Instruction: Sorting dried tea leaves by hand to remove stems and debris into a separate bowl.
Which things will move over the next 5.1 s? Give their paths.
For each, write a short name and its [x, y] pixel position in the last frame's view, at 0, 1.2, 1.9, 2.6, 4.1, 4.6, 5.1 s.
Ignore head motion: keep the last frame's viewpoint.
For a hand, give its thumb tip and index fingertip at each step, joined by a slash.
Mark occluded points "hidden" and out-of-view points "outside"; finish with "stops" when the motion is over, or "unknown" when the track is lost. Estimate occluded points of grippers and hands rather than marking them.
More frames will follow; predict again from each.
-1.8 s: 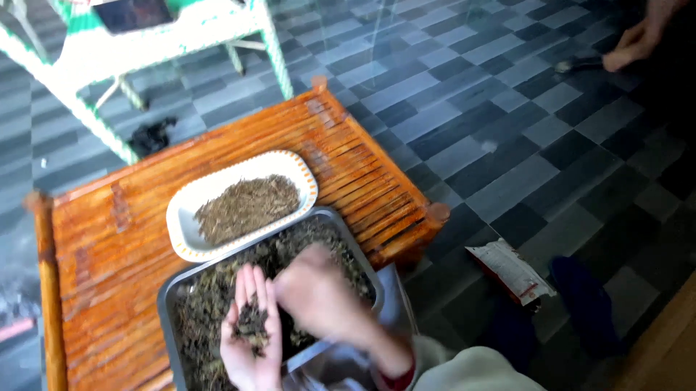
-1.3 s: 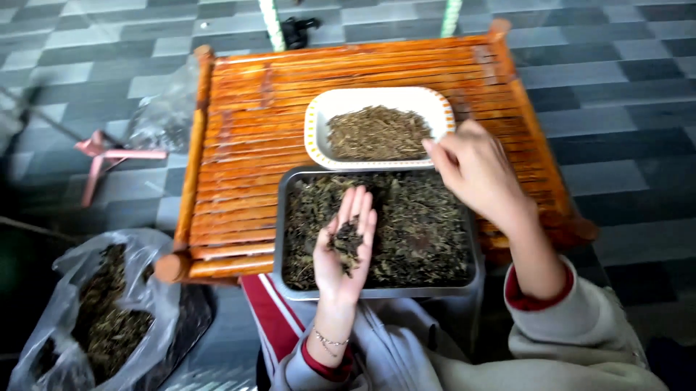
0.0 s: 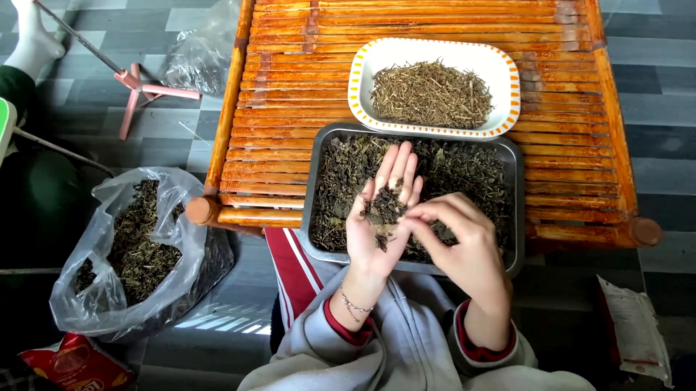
left hand: [372, 182]/[392, 147] [380, 186]/[406, 151] [382, 188]/[406, 153] [375, 181]/[401, 151] [381, 184]/[406, 150] [390, 187]/[414, 153] [397, 191]/[422, 158]
right hand: [404, 221]/[404, 215] [408, 211]/[405, 205] [407, 211]/[406, 207] [504, 166]/[497, 160] [413, 208]/[408, 199] stops

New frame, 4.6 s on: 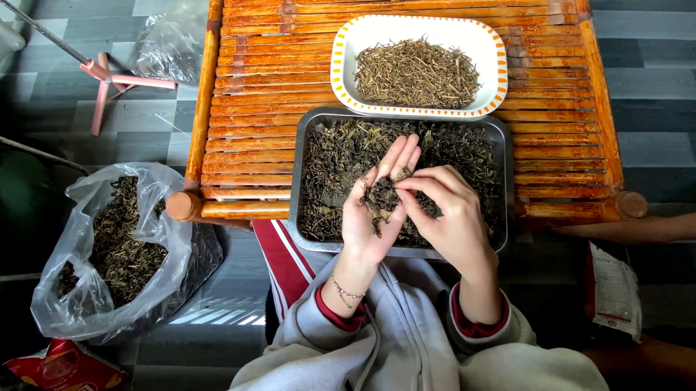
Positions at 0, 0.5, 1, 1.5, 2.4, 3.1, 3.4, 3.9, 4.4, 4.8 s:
small handful of dark tea leaves: [381, 199] [385, 200] [383, 201] [388, 199] [396, 201] [386, 196] [380, 196] [373, 198] [382, 187] hidden
left hand: [378, 174]/[402, 137] [385, 178]/[410, 142] [385, 183]/[408, 148] [384, 182]/[409, 146] [393, 179]/[420, 148] [386, 171]/[403, 141] [377, 165]/[391, 142] [368, 155]/[379, 137] [377, 154]/[386, 136] [416, 186]/[416, 148]
right hand: [404, 192]/[398, 185] [403, 192]/[398, 185] [403, 193]/[400, 188] [411, 194]/[408, 192] [416, 190]/[415, 186] [422, 184]/[415, 176] [436, 186]/[434, 192] [448, 95]/[462, 118] [447, 157]/[438, 140] [414, 212]/[421, 171]

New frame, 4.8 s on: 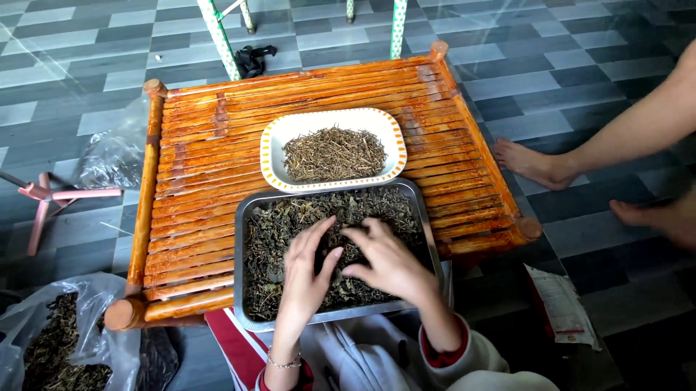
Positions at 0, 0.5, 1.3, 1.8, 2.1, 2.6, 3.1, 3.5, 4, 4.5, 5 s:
white bowl with orange-striped rim: [333, 149] [333, 149] [333, 149] [333, 149] [333, 149] [333, 149] [333, 149] [333, 149] [333, 149] [327, 146] [317, 123]
handful of broad dried tea leaves: hidden hidden hidden [313, 209] [320, 221] [317, 231] [313, 229] [316, 231] [321, 219] [324, 208] [302, 195]
left hand: [342, 248]/[336, 215] [311, 271]/[309, 248] [318, 240]/[313, 213] [313, 193]/[322, 189] [308, 209]/[332, 207] [304, 205]/[323, 211] [299, 211]/[324, 192] [308, 211]/[330, 202] [312, 209]/[327, 199] [316, 197]/[331, 174] [293, 192]/[303, 171]
right hand: [344, 272]/[345, 233] [362, 260]/[350, 246] [329, 256]/[318, 209] [328, 225]/[318, 215] [322, 224]/[307, 212] [323, 219]/[307, 215] [326, 229]/[320, 208] [319, 230]/[309, 212] [328, 195]/[318, 192] [351, 182]/[348, 179] [342, 154]/[340, 154]

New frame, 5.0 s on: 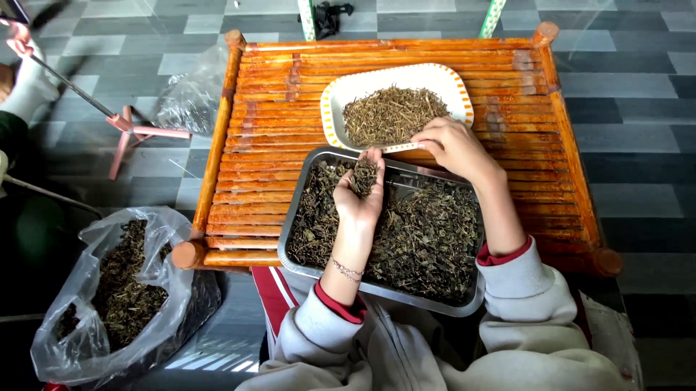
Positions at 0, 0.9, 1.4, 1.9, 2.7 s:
handful of broad dried tea leaves: [363, 178] [375, 234] [372, 241] [375, 248] [377, 251]
left hand: [355, 174]/[369, 153] [369, 218]/[393, 197] [364, 223]/[388, 205] [371, 230]/[383, 221] [374, 221]/[386, 213]
right hand: [416, 145]/[413, 144] [461, 187]/[464, 164] [392, 236]/[388, 231] [388, 238]/[383, 234] [379, 228]/[386, 225]

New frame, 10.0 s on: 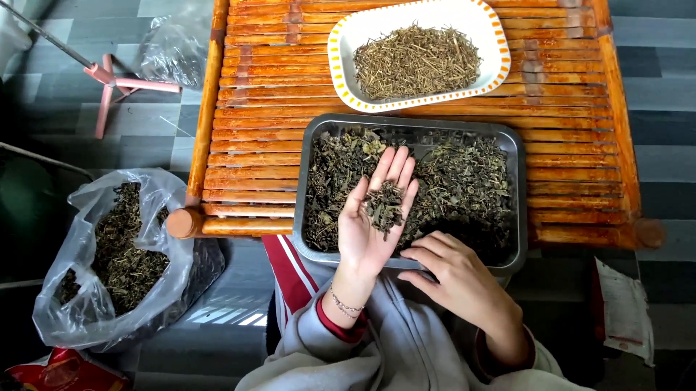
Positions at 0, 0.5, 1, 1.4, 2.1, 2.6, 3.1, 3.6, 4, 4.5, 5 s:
handful of broad dried tea leaves: [384, 207] [390, 213] [391, 214] [394, 217] [397, 220] [400, 221] [396, 217] stops
left hand: [366, 178]/[392, 150] [377, 183]/[408, 156] [380, 186]/[407, 159] [388, 187]/[409, 162] [398, 191]/[406, 173] [397, 194]/[404, 183] [396, 188]/[401, 173] [388, 184]/[399, 168] [392, 184]/[404, 169] stops
right hand: [401, 274]/[401, 255] [424, 206]/[419, 198] [411, 203]/[410, 196] [419, 191]/[422, 184] [423, 187]/[422, 181] [416, 191]/[413, 186] [490, 109]/[483, 113] [421, 118]/[428, 100] [422, 136]/[422, 105] [434, 120]/[425, 108] [436, 116]/[429, 112]

